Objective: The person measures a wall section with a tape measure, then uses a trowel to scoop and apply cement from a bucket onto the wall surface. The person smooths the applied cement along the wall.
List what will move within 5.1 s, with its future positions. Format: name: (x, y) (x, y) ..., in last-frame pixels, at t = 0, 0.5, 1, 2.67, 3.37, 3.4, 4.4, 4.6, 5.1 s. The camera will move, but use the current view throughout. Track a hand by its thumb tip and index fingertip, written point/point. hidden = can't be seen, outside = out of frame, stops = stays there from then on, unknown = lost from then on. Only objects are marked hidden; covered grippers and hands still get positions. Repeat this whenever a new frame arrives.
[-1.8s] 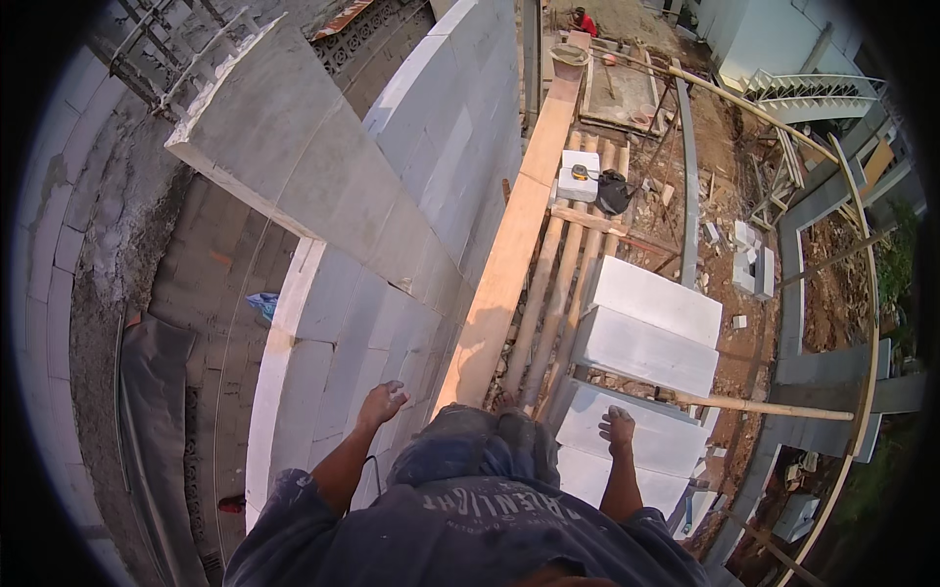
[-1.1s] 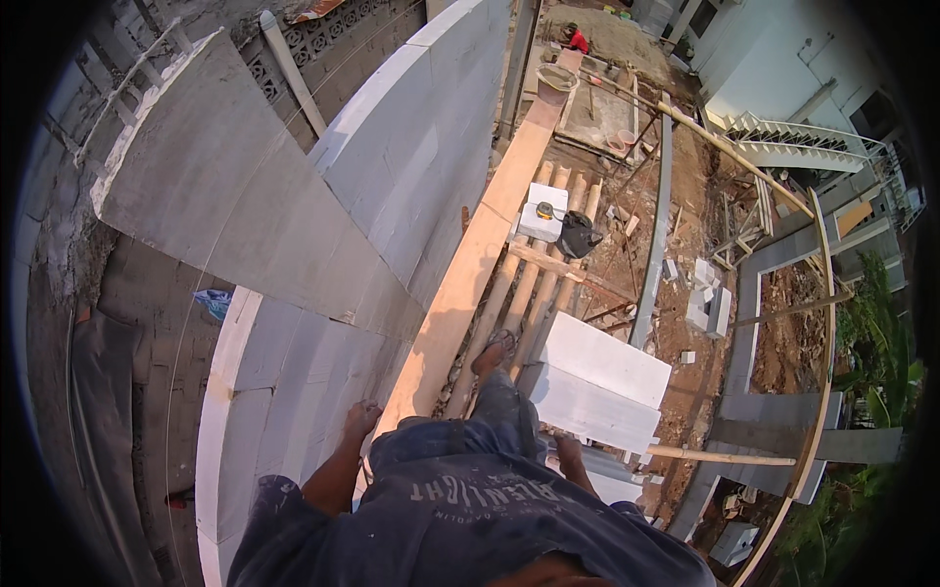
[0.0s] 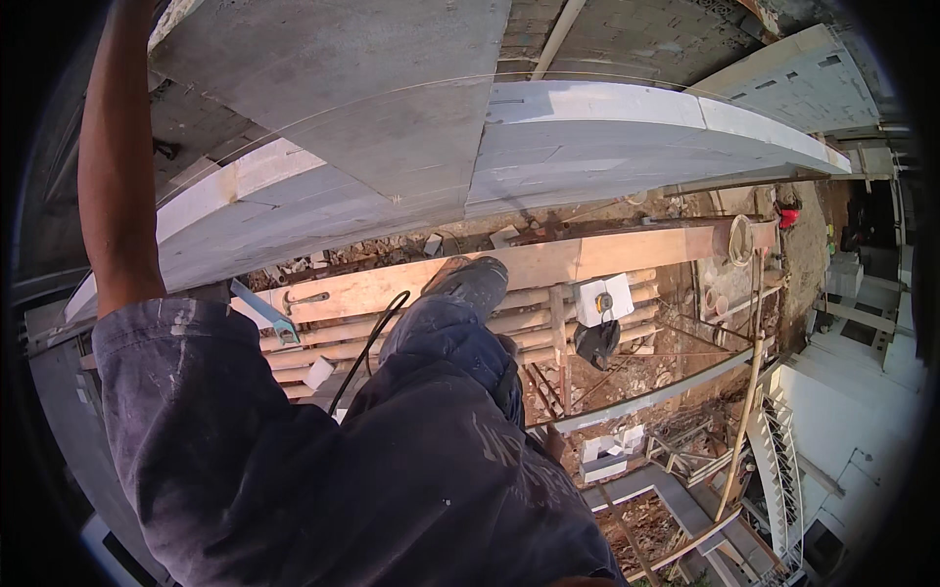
right hand: (552, 423)/(547, 423) (590, 315)/(586, 313) (498, 402)/(493, 402) (405, 366)/(413, 371) (402, 365)/(410, 371) (402, 365)/(410, 370) (405, 353)/(411, 358) stops

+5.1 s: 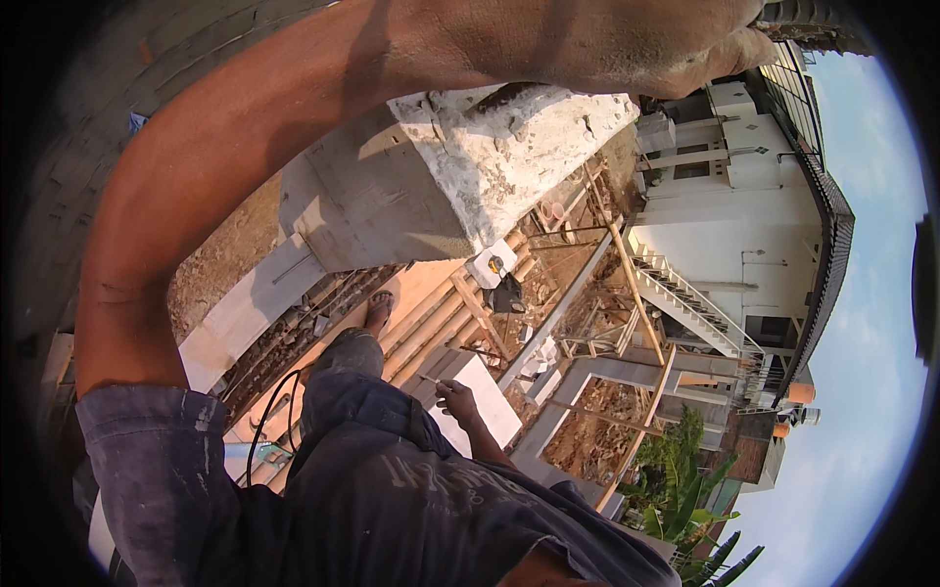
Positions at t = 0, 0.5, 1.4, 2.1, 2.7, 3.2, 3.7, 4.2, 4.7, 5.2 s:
left hand: (770, 65)/(736, 7) (772, 70)/(741, 16) (765, 64)/(746, 13) (761, 57)/(735, 21) (781, 65)/(758, 2) unknown
right hand: (437, 384)/(437, 384) (436, 383)/(436, 384) (435, 383)/(435, 384) (435, 382)/(434, 384) (434, 384)/(434, 383) (406, 379)/(406, 380) (460, 338)/(456, 340) (521, 259)/(519, 262) (572, 217)/(569, 223) (577, 234)/(575, 236)

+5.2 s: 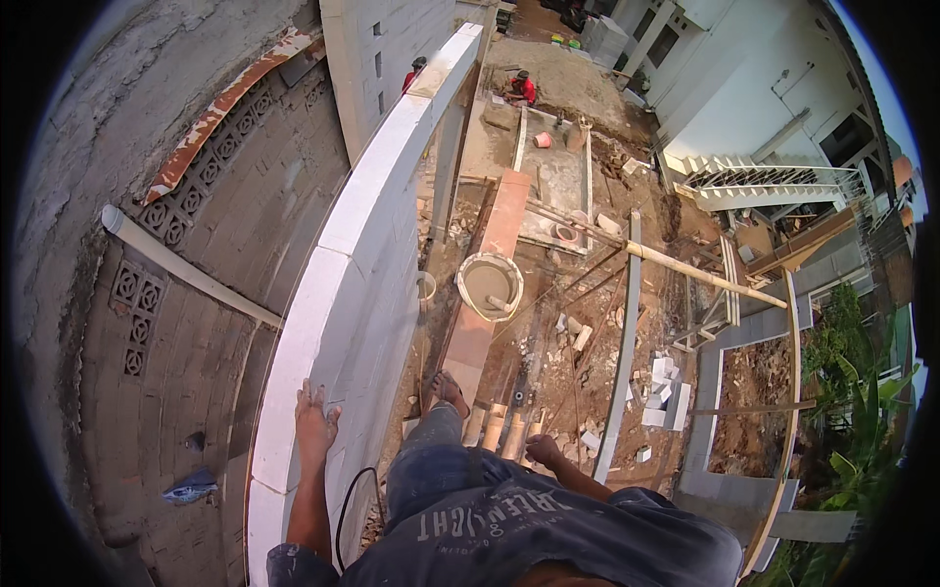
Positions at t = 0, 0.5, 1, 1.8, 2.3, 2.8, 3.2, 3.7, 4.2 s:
left hand: (335, 410)/(318, 386) (349, 359)/(317, 342) (340, 339)/(317, 330) (450, 377)/(448, 381) (428, 461)/(428, 465) (501, 508)/(506, 506) (536, 553)/(538, 549) outside outside
right hand: (526, 452)/(528, 448) (549, 350)/(544, 348) (492, 211)/(492, 214) (426, 228)/(427, 230) (361, 349)/(363, 350) (350, 425)/(352, 423) (354, 496)/(357, 493) outside/(331, 582) outside

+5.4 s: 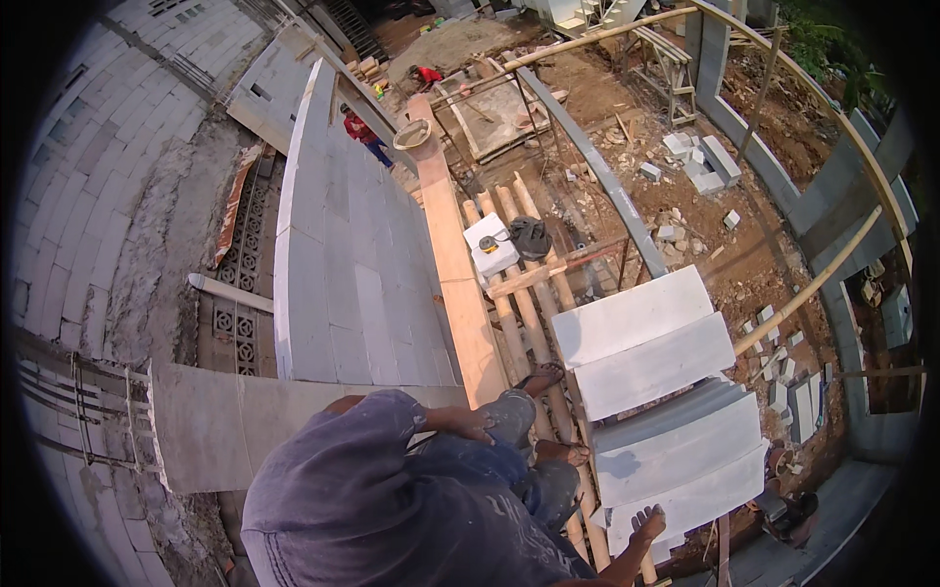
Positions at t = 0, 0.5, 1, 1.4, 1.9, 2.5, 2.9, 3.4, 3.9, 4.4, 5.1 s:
left hand: (493, 446)/(494, 421) (502, 435)/(499, 415) (495, 391)/(479, 396) (480, 377)/(469, 382) (475, 371)/(475, 374) (490, 363)/(490, 362) (483, 356)/(484, 358) (498, 337)/(488, 329) (513, 408)/(517, 403) (476, 433)/(459, 430) (489, 278)/(485, 279)
right hand: (656, 508)/(655, 506) (562, 517)/(569, 515) (565, 484)/(566, 493) (569, 469)/(576, 473) (663, 385)/(661, 321) (773, 461)/(800, 331) (718, 571)/(766, 506) (520, 499)/(517, 508) (484, 503)/(485, 500) (593, 540)/(599, 536) (547, 442)/(559, 447)

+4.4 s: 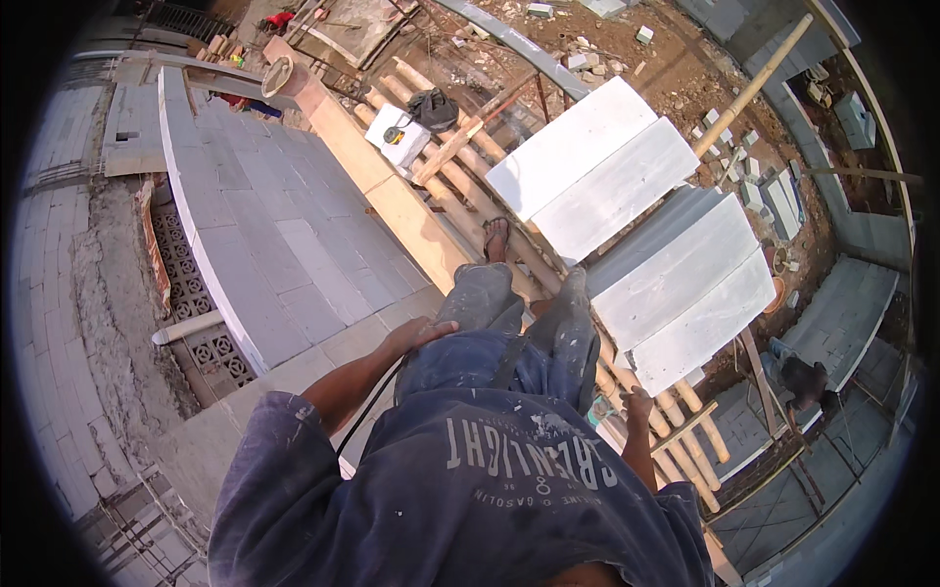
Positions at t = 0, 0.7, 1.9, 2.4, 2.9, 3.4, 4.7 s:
yellow and black tape measure: (394, 135) (394, 135) (355, 200) (297, 169) (218, 134) (211, 81) (183, 91)
left hand: (455, 329)/(440, 332) (406, 166)/(403, 169) (367, 200)/(367, 212) (305, 164)/(314, 170) (225, 130)/(235, 128) (220, 74)/(228, 75) (191, 93)/(199, 93)
right hand: (625, 389)/(629, 382) (534, 305)/(548, 306) (455, 132)/(468, 133) (391, 79)/(398, 84) (288, 63)/(296, 66) (240, 60)/(246, 64) (187, 69)/(189, 70)

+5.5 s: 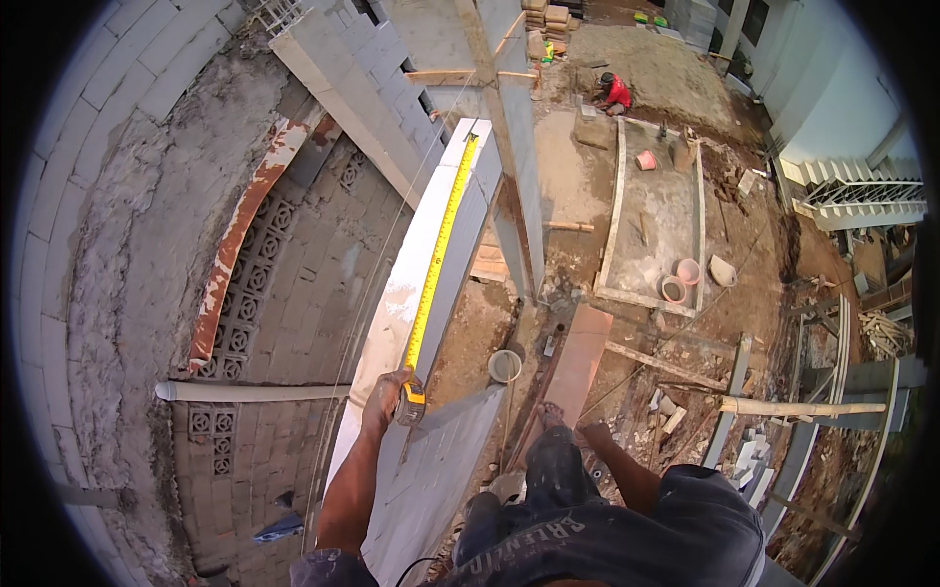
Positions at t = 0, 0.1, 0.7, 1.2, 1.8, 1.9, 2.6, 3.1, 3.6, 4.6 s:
yellow and black tape measure: (411, 402) (409, 382) (412, 340) (423, 345) (424, 348) (425, 347) (424, 351) (424, 352) (414, 344) (492, 521)
left hand: (407, 370)/(417, 385) (407, 349)/(417, 364) (414, 309)/(417, 320) (421, 318)/(421, 331) (422, 318)/(418, 332) (423, 318)/(418, 331) (418, 331)/(423, 330) (419, 330)/(421, 333) (406, 308)/(415, 325) (491, 510)/(497, 503)
right hand: (578, 438)/(577, 432) (609, 463)/(608, 458) (586, 458)/(585, 461) (595, 467)/(595, 469) (596, 460)/(595, 462) (595, 461)/(594, 461) (598, 463)/(601, 463) (597, 456)/(599, 460) (602, 455)/(600, 456) (580, 348)/(566, 367)

